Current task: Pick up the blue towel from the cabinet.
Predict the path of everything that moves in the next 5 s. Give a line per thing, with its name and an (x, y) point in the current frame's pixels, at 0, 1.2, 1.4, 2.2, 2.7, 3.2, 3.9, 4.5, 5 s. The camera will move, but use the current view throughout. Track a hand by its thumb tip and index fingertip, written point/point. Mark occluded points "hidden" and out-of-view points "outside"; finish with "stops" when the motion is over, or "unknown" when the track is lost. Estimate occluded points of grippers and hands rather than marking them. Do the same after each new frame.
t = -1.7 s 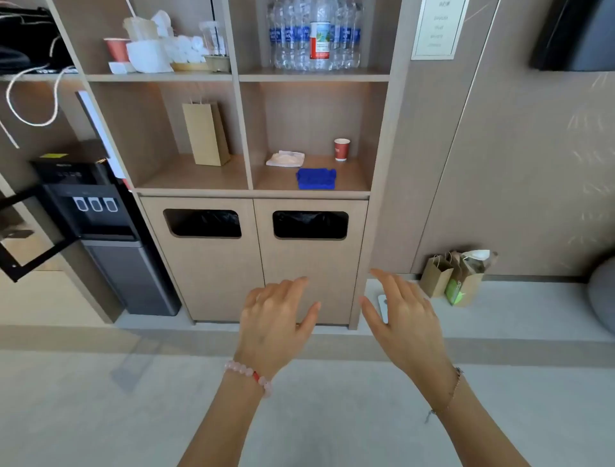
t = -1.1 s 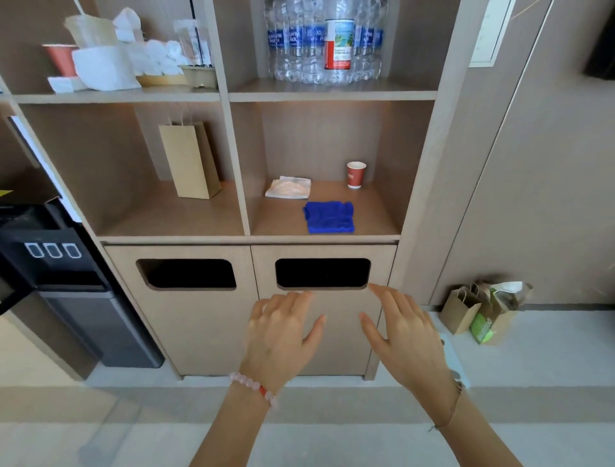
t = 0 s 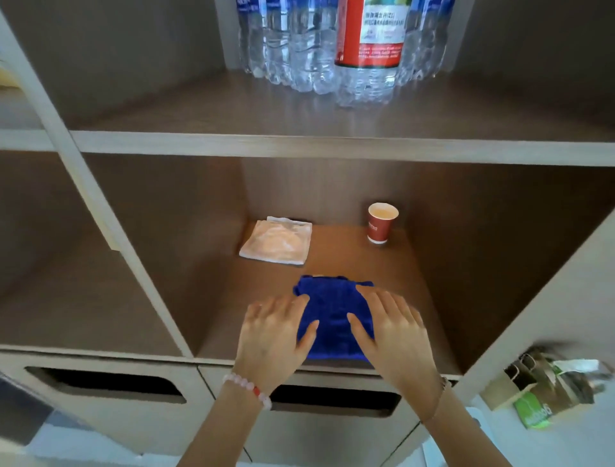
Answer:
blue towel: (333, 316) (334, 317) (333, 313) (330, 301) (328, 300) (326, 300) (325, 299) (343, 302) (367, 324)
left hand: (312, 320)/(302, 308) (311, 359)/(320, 338) (311, 339)/(315, 336) (306, 276)/(306, 272) (305, 286)/(304, 274) (301, 315)/(299, 296) (294, 314)/(292, 296) (311, 302)/(309, 281) (340, 312)/(336, 289)
right hand: (352, 314)/(360, 295) (356, 364)/(347, 331) (354, 359)/(346, 330) (349, 281)/(344, 273) (342, 317)/(339, 289) (348, 320)/(339, 292) (345, 313)/(341, 293) (358, 306)/(361, 286) (383, 323)/(386, 301)

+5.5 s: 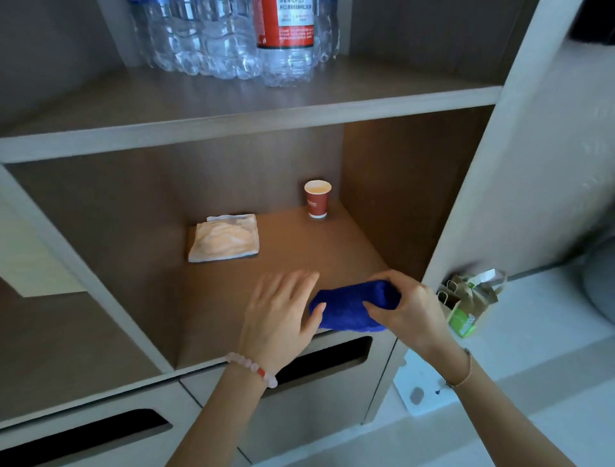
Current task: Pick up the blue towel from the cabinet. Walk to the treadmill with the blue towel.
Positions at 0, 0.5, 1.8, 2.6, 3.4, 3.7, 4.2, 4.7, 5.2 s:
blue towel: (354, 306) (401, 435) hidden hidden hidden hidden hidden hidden hidden
left hand: (319, 301)/(313, 276) (364, 405)/(365, 365) unknown
right hand: (368, 304)/(369, 285) (425, 436)/(428, 403) unknown

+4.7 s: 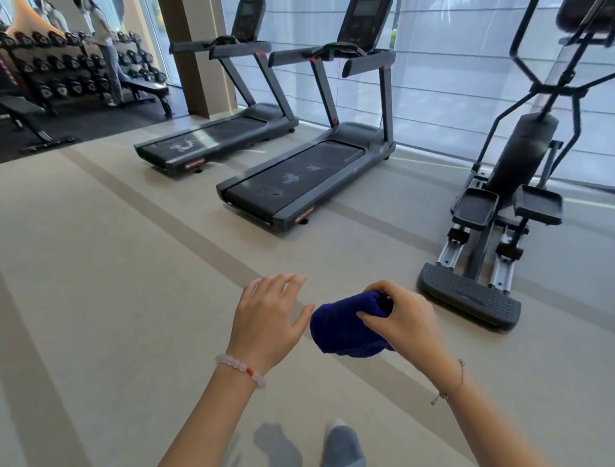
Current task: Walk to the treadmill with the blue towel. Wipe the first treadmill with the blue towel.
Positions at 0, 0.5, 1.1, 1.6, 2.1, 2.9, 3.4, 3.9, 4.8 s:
blue towel: (351, 325) (337, 202) (337, 162) (332, 132) (337, 117) (315, 113) (300, 124) (301, 147) (286, 184)
left hand: (310, 303)/(301, 281) (318, 185)/(312, 179) (324, 151)/(321, 147) (320, 122)/(318, 121) (326, 110)/(323, 110) (305, 109)/(300, 113) (295, 127)/(290, 129) (299, 149)/(295, 153) (290, 204)/(285, 205)
right hand: (362, 313)/(360, 298) (343, 199)/(341, 190) (342, 160)/(341, 154) (336, 129)/(336, 125) (340, 115)/(339, 112) (317, 112)/(316, 109) (302, 124)/(300, 121) (303, 146)/(300, 145) (286, 183)/(284, 181)

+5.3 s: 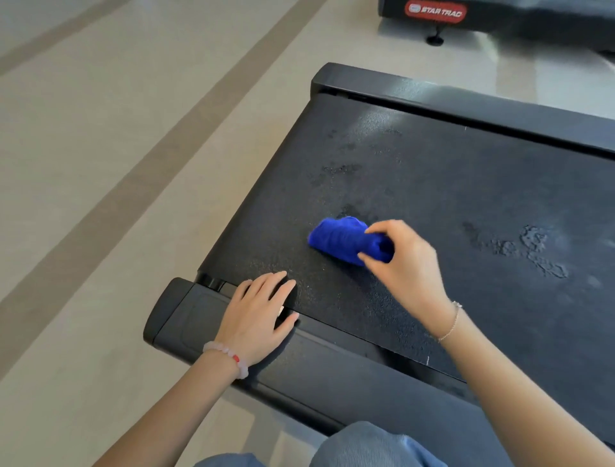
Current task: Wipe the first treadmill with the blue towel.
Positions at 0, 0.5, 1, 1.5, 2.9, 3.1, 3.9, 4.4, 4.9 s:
blue towel: (350, 241) (342, 255) (349, 242) (363, 224) (338, 234) (334, 236) (356, 171) (323, 201) (291, 208)
left hand: (295, 312)/(289, 287) (300, 311)/(294, 287) (310, 302)/(304, 279) (303, 307)/(297, 286) (291, 302)/(287, 282) (288, 302)/(284, 281) (304, 252)/(299, 237) (270, 276)/(258, 250) (248, 298)/(231, 277)
right hand: (364, 259)/(368, 237) (334, 287)/(339, 248) (356, 262)/(346, 231) (361, 259)/(357, 222) (341, 259)/(336, 236) (333, 259)/(332, 233) (352, 188)/(354, 167) (326, 223)/(319, 202) (300, 228)/(289, 207)

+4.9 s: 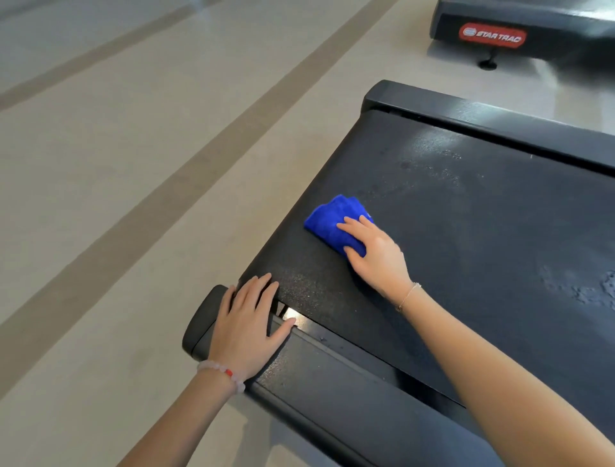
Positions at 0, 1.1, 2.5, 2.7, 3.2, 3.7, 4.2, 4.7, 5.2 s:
blue towel: (341, 225) (296, 276) (292, 227) (319, 187) (281, 237) (277, 237) (336, 158) (342, 174) (355, 155)
left hand: (291, 316)/(272, 291) (264, 309)/(250, 283) (279, 304)/(267, 285) (293, 274)/(276, 257) (272, 306)/(245, 287) (279, 299)/(256, 281) (317, 252)/(297, 237) (333, 242)/(313, 228) (348, 228)/(332, 215)
right hand: (349, 247)/(339, 224) (307, 306)/(290, 281) (304, 247)/(290, 227) (327, 203)/(316, 186) (292, 256)/(275, 238) (290, 251)/(273, 235) (346, 168)/(335, 155) (352, 191)/(339, 176) (364, 167)/(353, 152)

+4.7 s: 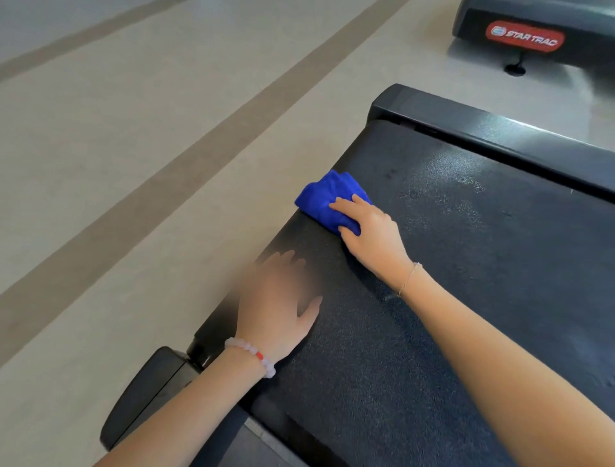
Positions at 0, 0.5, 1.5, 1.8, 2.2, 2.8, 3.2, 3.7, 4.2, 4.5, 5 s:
blue towel: (336, 203) (355, 179) (386, 145) (389, 174) (400, 227) (406, 234) (429, 188) (435, 153) (437, 146) (434, 159) (441, 229)
left hand: (316, 294)/(296, 268) (338, 275)/(321, 252) (349, 246)/(337, 227) (347, 247)/(337, 227) (357, 276)/(350, 241) (368, 284)/(362, 250) (385, 249)/(380, 219) (403, 238)/(395, 210) (401, 242)/(394, 211) (409, 248)/(395, 224) (405, 290)/(392, 263)
right hand: (347, 225)/(332, 205) (364, 194)/(353, 175) (395, 159)/(386, 140) (399, 194)/(388, 174) (408, 252)/(397, 227) (414, 253)/(404, 229) (437, 203)/(428, 181) (443, 167)/(435, 148) (442, 161)/(435, 141) (443, 176)/(435, 154) (449, 255)/(439, 229)

